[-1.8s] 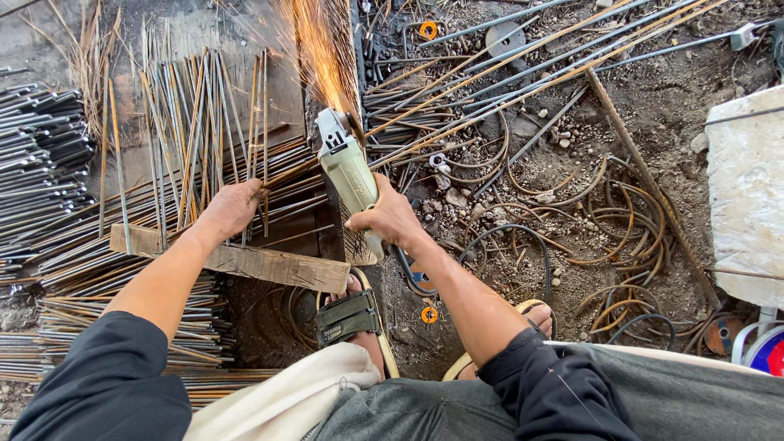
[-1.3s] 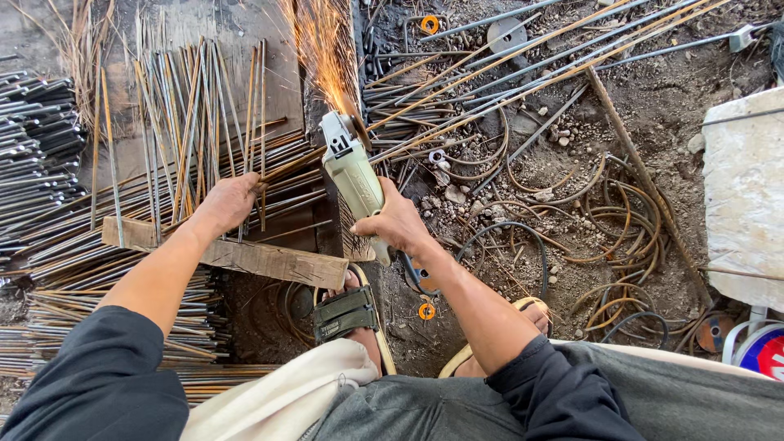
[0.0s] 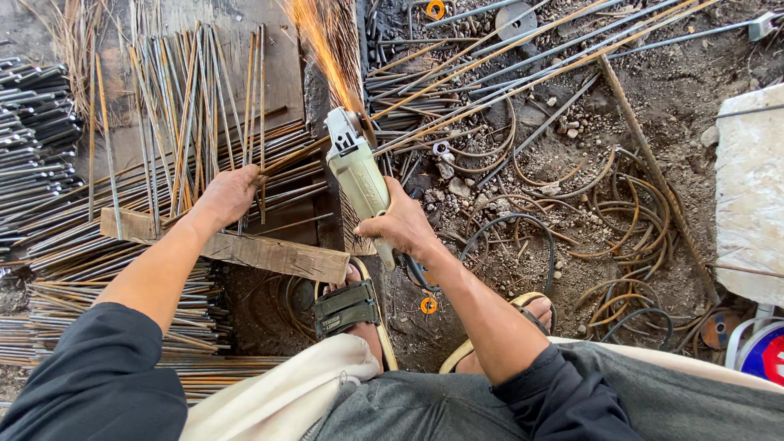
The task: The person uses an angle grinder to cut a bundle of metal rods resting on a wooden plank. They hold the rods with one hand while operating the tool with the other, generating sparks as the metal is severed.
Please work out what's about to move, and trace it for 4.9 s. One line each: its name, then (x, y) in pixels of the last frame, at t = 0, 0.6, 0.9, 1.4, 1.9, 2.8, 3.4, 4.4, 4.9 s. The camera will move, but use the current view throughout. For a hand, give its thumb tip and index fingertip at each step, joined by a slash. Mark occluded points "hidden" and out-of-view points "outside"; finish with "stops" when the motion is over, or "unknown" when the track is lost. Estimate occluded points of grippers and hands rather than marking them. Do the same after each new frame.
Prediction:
pale green angle grinder: (359, 172) (350, 160) (350, 160) (349, 161) (348, 160) (346, 159) (347, 163) (348, 163) (364, 142)
bundle of long rusty metal rods: (533, 74) (546, 76) (545, 76) (544, 77) (542, 75) (541, 70) (540, 70) (546, 71) (562, 40)
bunch of short metal rod pieces: (284, 164) (281, 162) (280, 163) (282, 166) (281, 164) (280, 162) (281, 161) (281, 163) (243, 125)
left hand: (260, 182)/(256, 185) (257, 183)/(254, 185) (257, 183)/(254, 186) (265, 179)/(257, 188) (264, 181)/(255, 188) (263, 180)/(255, 186) (264, 179)/(257, 186) (268, 181)/(263, 187) (243, 159)/(242, 170)
right hand: (358, 232)/(375, 182) (347, 214)/(367, 165) (348, 214)/(368, 166) (348, 215)/(367, 167) (347, 217)/(365, 167) (343, 215)/(363, 167) (346, 218)/(367, 170) (347, 219)/(367, 169) (358, 218)/(374, 153)

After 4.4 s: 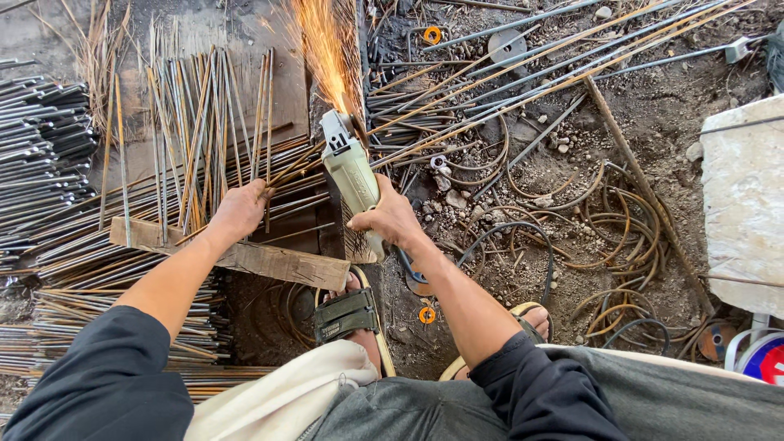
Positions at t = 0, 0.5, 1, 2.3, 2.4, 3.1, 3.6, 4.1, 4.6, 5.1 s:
pale green angle grinder: (352, 173) (367, 151) (573, 130) outside outside (743, 151) (754, 150) (750, 151) (745, 147) (756, 148)
bundle of long rusty metal rods: (533, 86) (546, 58) (546, 58) (632, 34) (633, 37) (601, 48) (597, 54) (597, 51) (595, 52) (611, 44)
bunch of short metal rod pieces: (287, 175) (252, 139) (226, 126) (255, 137) stops
left hand: (274, 192)/(269, 198) (251, 171)/(249, 182) (221, 136)/(226, 151) (432, 114)/(438, 115) (429, 118)/(434, 125) (432, 146)/(442, 144) (440, 130)/(443, 135) (448, 128)/(454, 132) (449, 131)/(450, 119) (466, 123)/(449, 134)
right hand: (349, 225)/(369, 179) (361, 220)/(376, 162) (578, 239)/(557, 149) outside/(728, 194) outside/(705, 192) (783, 208)/(679, 179) outside/(692, 173) outside/(695, 163) (778, 198)/(694, 154) outside/(699, 162)

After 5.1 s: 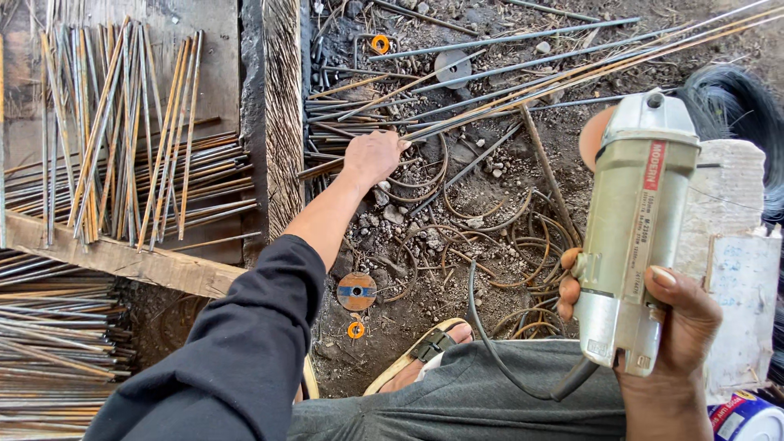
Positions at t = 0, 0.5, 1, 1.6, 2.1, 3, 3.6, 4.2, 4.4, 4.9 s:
pale green angle grinder: (637, 223) (586, 216) (444, 200) (275, 187) (278, 192) (278, 202) (274, 193) (274, 192) (274, 188) (283, 207)
bundle of long rusty metal rods: (539, 88) (471, 95) (392, 113) (415, 111) (404, 115) (418, 112) (420, 114) (423, 114) (424, 116) (433, 113)
left hand: (406, 140)/(390, 147) (257, 159)/(233, 187) (166, 188)/(142, 214) (186, 189)/(166, 209) stops
right hand: (653, 278)/(594, 224) (608, 283)/(542, 231) (426, 280)/(440, 212) (266, 251)/(299, 195) (278, 253)/(305, 198) (276, 262)/(299, 210) (274, 256)/(298, 202) (270, 249)/(295, 198) (269, 246)/(293, 195) (284, 268)/(304, 213)

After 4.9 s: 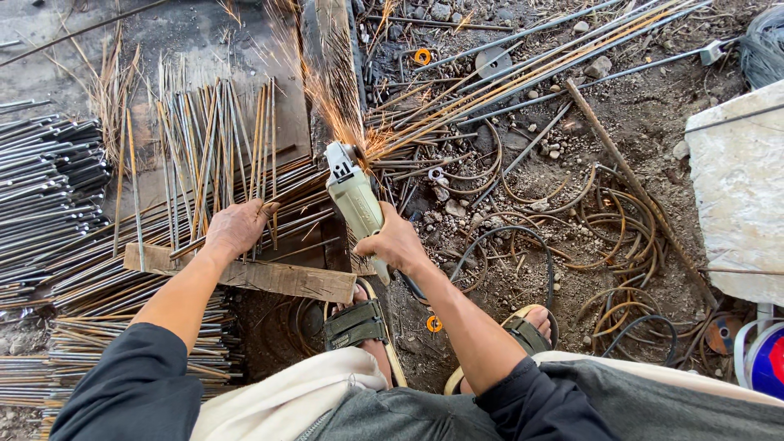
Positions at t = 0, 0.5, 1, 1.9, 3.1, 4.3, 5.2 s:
pale green angle grinder: (356, 202) (348, 187) (350, 192) (352, 192) (349, 190) (357, 198) (353, 197)
right hand: (363, 254)/(374, 207) (351, 233)/(366, 190) (354, 242)/(368, 196) (355, 243)/(368, 196) (349, 236)/(365, 192) (356, 248)/(370, 203) (349, 249)/(367, 204)

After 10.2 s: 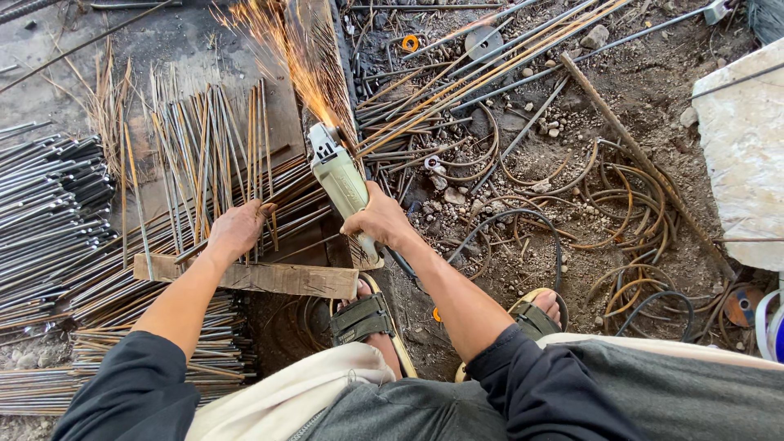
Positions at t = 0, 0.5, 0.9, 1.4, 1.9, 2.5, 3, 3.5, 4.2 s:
pale green angle grinder: (342, 183) (344, 184) (346, 189) (345, 184) (349, 192) (348, 190) (344, 183) (349, 192) (352, 196)
left hand: (271, 204)/(261, 219) (273, 205)/(261, 220) (272, 205)/(262, 219) (272, 205)/(261, 219) (272, 203)/(261, 218) (265, 193)/(264, 211) (259, 189)/(261, 210) stops

